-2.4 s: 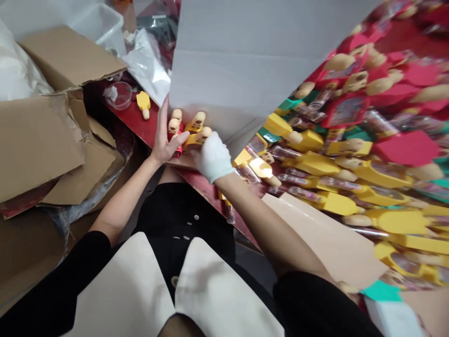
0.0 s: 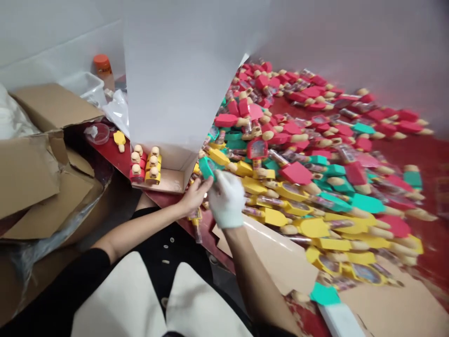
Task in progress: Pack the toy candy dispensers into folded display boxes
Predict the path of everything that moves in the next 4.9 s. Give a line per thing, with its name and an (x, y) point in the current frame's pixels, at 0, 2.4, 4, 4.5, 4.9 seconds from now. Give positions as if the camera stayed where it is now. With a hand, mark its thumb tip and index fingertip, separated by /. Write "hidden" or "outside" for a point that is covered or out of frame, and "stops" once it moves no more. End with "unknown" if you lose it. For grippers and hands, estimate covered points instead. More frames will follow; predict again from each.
printed display box: (167, 131) (167, 131) (167, 131) (178, 138) (174, 136)
green candy dispenser: (206, 168) (171, 163) stops
green candy dispenser: hidden hidden (224, 196) (180, 186) (169, 181)
left hand: (211, 176)/(216, 179) (159, 173)/(172, 159) (215, 209)/(212, 203) (166, 210)/(169, 201) (168, 206)/(173, 198)

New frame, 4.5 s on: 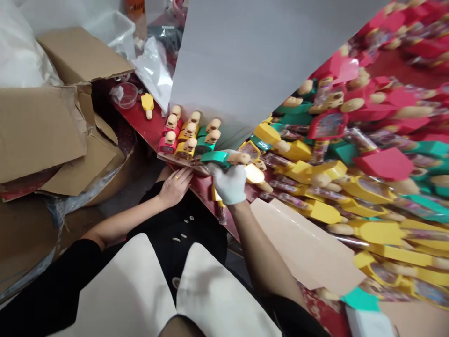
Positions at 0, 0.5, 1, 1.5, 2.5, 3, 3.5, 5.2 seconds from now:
printed display box: (221, 98) (221, 91) (215, 60) (227, 58) (231, 68) stops
green candy dispenser: (216, 157) (210, 149) stops
red candy dispenser: hidden hidden (406, 149) hidden hidden hidden (240, 121) (240, 121)
left hand: (190, 184)/(194, 175) (195, 179)/(202, 171) (167, 89)/(169, 42) (186, 128)/(189, 87) (212, 145)/(222, 121) (211, 146)/(222, 118) (224, 146)/(239, 114) (244, 136)/(254, 131)
right hand: (211, 163)/(214, 157) (214, 164)/(227, 147) (370, 153)/(393, 144) unknown

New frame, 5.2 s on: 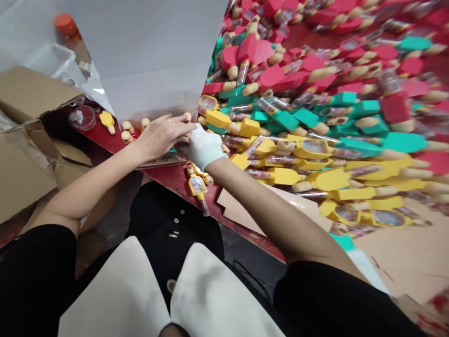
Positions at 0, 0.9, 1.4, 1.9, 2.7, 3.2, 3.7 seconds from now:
red candy dispenser: hidden hidden (272, 74) (208, 149) (198, 143) (154, 155) (156, 166)
candy tube with yellow cap: hidden hidden hidden hidden hidden (180, 177) (190, 169)
left hand: (189, 136)/(198, 130) (194, 138)/(195, 138) (191, 134)/(203, 119) (187, 147)/(197, 128) (198, 147)/(200, 130) (151, 137)/(155, 130) (148, 148)/(158, 150)
right hand: (181, 143)/(188, 132) (185, 146)/(189, 141) (255, 97)/(264, 74) (213, 154)/(220, 141) (193, 151)/(202, 147) (177, 174)/(180, 167) (188, 175)/(186, 166)

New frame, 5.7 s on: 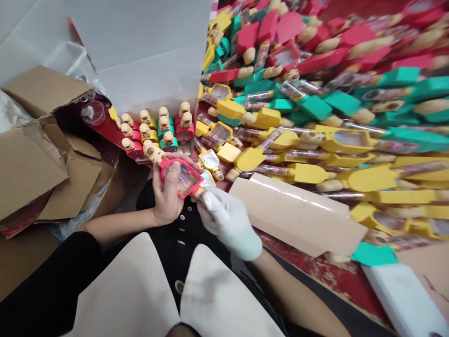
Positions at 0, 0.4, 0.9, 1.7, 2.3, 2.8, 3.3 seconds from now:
printed display box: (153, 75) (153, 75) (153, 75) (164, 92) (161, 96) (160, 82) (170, 141)
red candy dispenser: (181, 176) (195, 172) (204, 184) (193, 145) (186, 145) (179, 142) hidden
candy tube with yellow cap: (203, 195) (210, 196) (194, 209) hidden hidden hidden hidden
left hand: (179, 161)/(178, 159) (193, 157)/(195, 155) unknown

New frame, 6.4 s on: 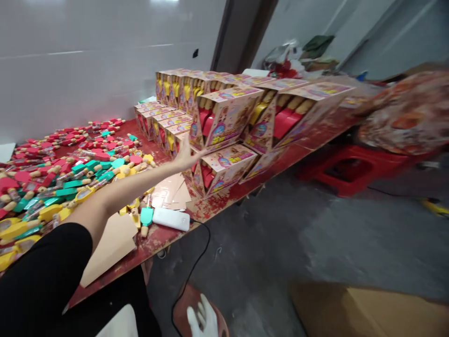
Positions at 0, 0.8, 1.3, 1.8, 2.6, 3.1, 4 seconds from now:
brown cardboard insert: (111, 245) (111, 245) (111, 245) (119, 250) (72, 240) (55, 262) (71, 257)
left hand: (210, 153)/(196, 131) outside unknown
right hand: (193, 306)/(198, 289) (57, 287)/(53, 269) (94, 265)/(93, 249) (118, 244)/(117, 225) (68, 252)/(88, 235) (46, 289)/(69, 263) (66, 279)/(76, 261)

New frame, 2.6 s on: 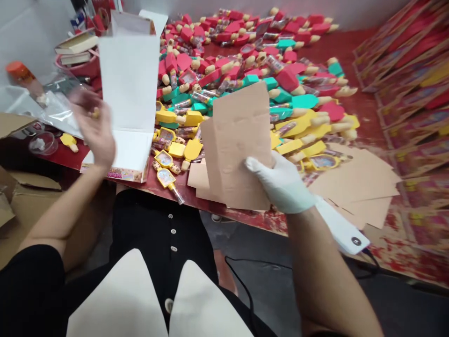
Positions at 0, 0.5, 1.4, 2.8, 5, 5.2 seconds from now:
printed display box: (125, 126) (125, 126) (121, 154) hidden (125, 141) (110, 138)
brown cardboard insert: (239, 148) (214, 159) (222, 163) (177, 188) (126, 167) (126, 167)
right hand: (245, 159)/(242, 154) (208, 176)/(211, 166) (218, 180)/(217, 170) (158, 195)/(182, 161) (104, 103)/(107, 104) (155, 157)/(161, 160)

